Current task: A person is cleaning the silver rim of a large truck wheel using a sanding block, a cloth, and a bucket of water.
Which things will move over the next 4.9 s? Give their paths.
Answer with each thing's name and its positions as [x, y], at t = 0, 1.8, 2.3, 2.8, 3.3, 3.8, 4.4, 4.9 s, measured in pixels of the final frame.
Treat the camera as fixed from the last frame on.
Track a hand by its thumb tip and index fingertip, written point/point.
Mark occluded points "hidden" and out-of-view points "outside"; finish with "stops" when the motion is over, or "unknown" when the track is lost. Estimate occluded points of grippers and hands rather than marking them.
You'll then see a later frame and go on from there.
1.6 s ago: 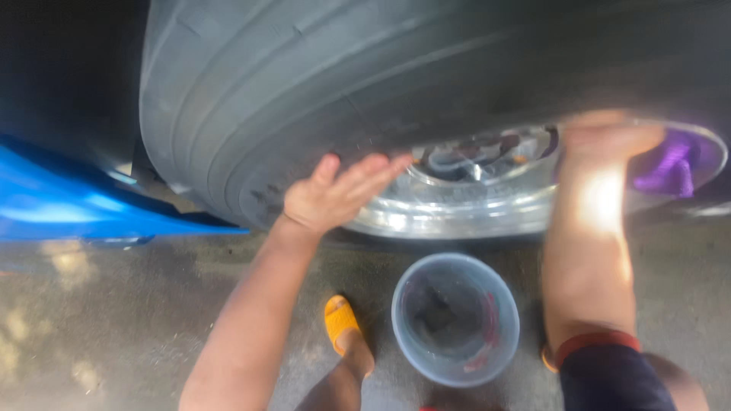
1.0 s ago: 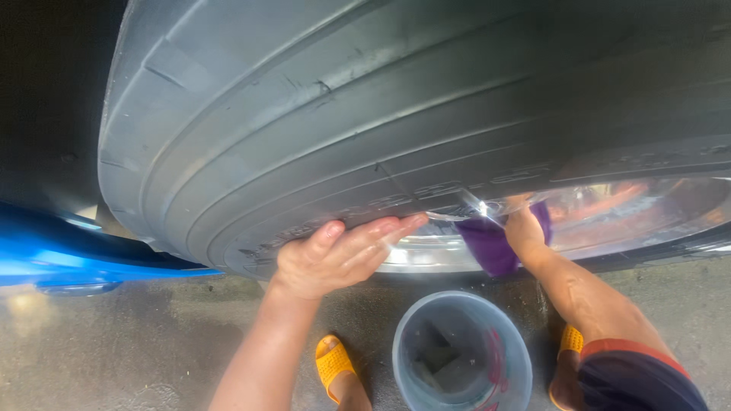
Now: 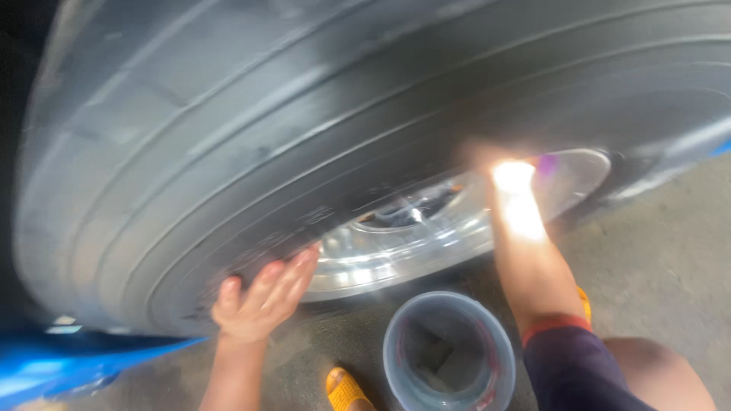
purple cloth: [546, 166] [505, 208] [581, 217] [447, 355] [416, 331] [431, 355] stops
left hand: [313, 257]/[318, 254] [289, 261]/[302, 249] [303, 240]/[300, 239] [308, 232]/[313, 230] [315, 236]/[311, 247] [331, 250]/[326, 258] [327, 246]/[327, 251] [337, 237]/[333, 241]
right hand: [464, 160]/[481, 164] [461, 201]/[458, 213] [547, 220]/[527, 209] [491, 386]/[494, 392] [461, 379]/[466, 371] [411, 351]/[418, 338] [437, 355]/[429, 356] [456, 395]/[464, 394]

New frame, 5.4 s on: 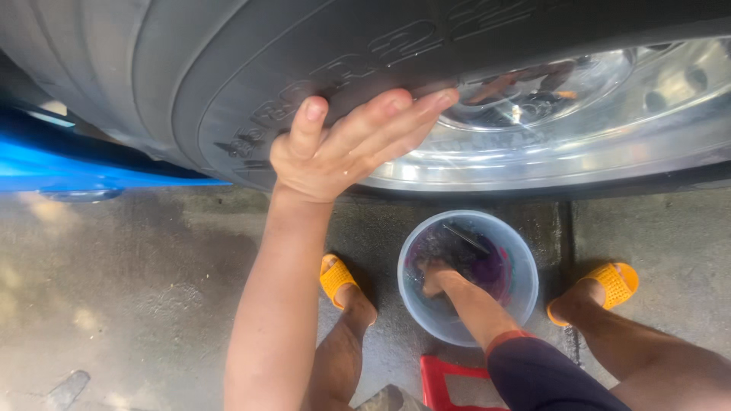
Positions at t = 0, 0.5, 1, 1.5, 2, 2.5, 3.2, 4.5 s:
dark gray sandpaper sheet: hidden hidden hidden hidden [446, 270] [485, 265] [513, 256] [488, 335]
gray-green sandpaper piece: [466, 237] [487, 296] [460, 264] [452, 265] [446, 265] [440, 265] stops
left hand: [433, 120]/[454, 104] [433, 196]/[433, 157] [447, 273]/[434, 268] [443, 289]/[447, 271] [436, 280]/[440, 267] [466, 278]/[464, 286] [465, 293]/[420, 263] [466, 312]/[467, 301]
right hand: [427, 295]/[421, 268] [447, 270]/[439, 252] [466, 257]/[461, 250] [439, 272]/[441, 272] [448, 277]/[445, 265] [503, 258]/[504, 257] [541, 255]/[534, 248] [502, 328]/[504, 315]

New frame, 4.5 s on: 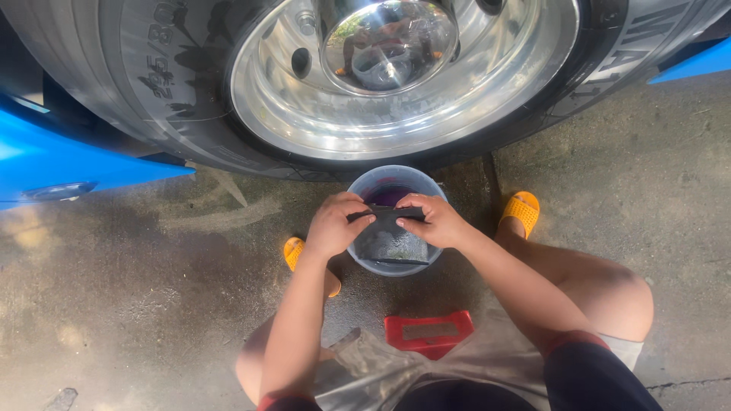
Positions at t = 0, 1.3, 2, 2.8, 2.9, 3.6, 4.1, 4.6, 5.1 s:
translucent plastic bucket: [395, 220] [395, 220] [395, 220] [395, 220] [395, 220] [395, 220] [396, 212] [324, 218] [275, 199]
dark gray sandpaper sheet: [391, 234] [390, 255] [376, 189] [272, 161] [284, 158] [356, 141] [419, 116] [395, 128] [411, 123]
left hand: [374, 221]/[374, 213] [381, 235]/[384, 239] [345, 198]/[342, 192] [244, 88]/[259, 60] [250, 88]/[260, 62] [260, 89]/[258, 64] [346, 210]/[344, 214] [282, 239]/[283, 247] [233, 225]/[208, 217]
right hand: [399, 225]/[396, 213] [392, 243]/[389, 234] [384, 210]/[375, 193] [274, 168]/[269, 126] [282, 161]/[271, 125] [364, 151]/[349, 128] [417, 134]/[413, 123] [401, 142]/[402, 113] [420, 148]/[414, 105]

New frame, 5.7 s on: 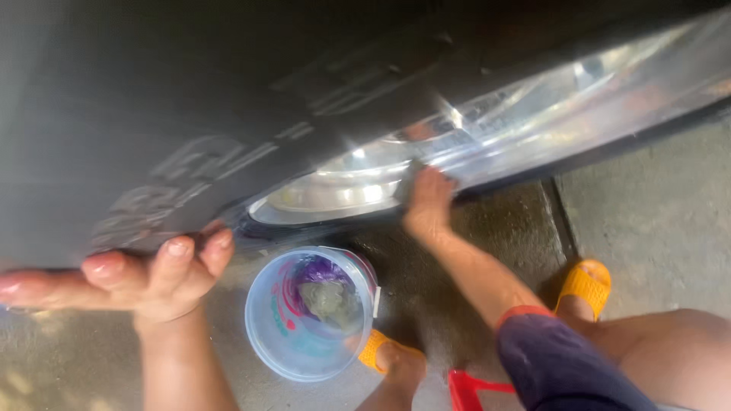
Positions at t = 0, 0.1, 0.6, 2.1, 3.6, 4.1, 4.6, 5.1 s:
dark gray sandpaper sheet: [413, 183] [336, 196] [410, 186] [467, 171] [354, 202] [441, 186] [483, 182] [468, 182]
left hand: [238, 231]/[186, 259] [234, 236]/[146, 256] [221, 241]/[116, 260] [230, 234]/[133, 251] [236, 238]/[139, 254] [235, 238]/[145, 255] [236, 237]/[143, 253] [233, 235]/[134, 254]
right hand: [422, 212]/[422, 169] [348, 227]/[350, 176] [420, 206]/[415, 167] [467, 186]/[441, 159] [346, 230]/[371, 193] [437, 219]/[439, 185] [482, 208]/[475, 176] [466, 212]/[467, 178]

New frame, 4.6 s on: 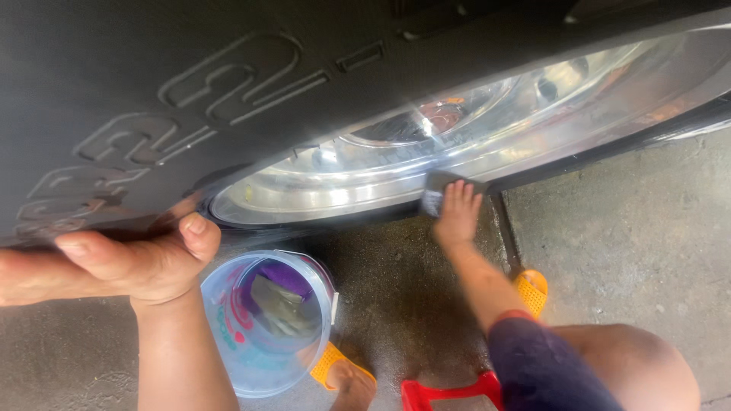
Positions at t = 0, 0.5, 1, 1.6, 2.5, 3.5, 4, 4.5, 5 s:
dark gray sandpaper sheet: [443, 193] [430, 192] [417, 195] [358, 207] [290, 220] [246, 200] [241, 204] [249, 231] [252, 217]
left hand: [190, 236]/[68, 250] [185, 234]/[55, 251] [198, 232]/[74, 252] [195, 231]/[77, 250] [186, 231]/[55, 252] [195, 232]/[78, 236] [199, 228]/[88, 232] stops
right hand: [442, 218]/[436, 186] [427, 222]/[429, 188] [406, 226]/[416, 188] [371, 235]/[380, 194] [294, 256]/[288, 203] [260, 238]/[249, 194] [238, 234]/[231, 180] [252, 247]/[250, 204] [263, 235]/[266, 196]

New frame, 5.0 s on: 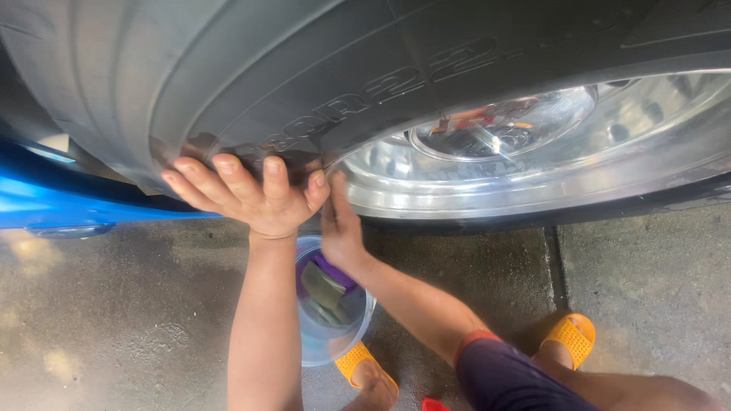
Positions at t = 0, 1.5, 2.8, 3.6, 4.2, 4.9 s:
dark gray sandpaper sheet: [330, 203] [380, 218] [431, 209] [332, 208] [345, 191] [448, 193]
right hand: [335, 220]/[344, 189] [395, 241]/[387, 213] [423, 237]/[417, 203] [332, 231]/[332, 186] [353, 223]/[348, 187] [448, 227]/[427, 210]

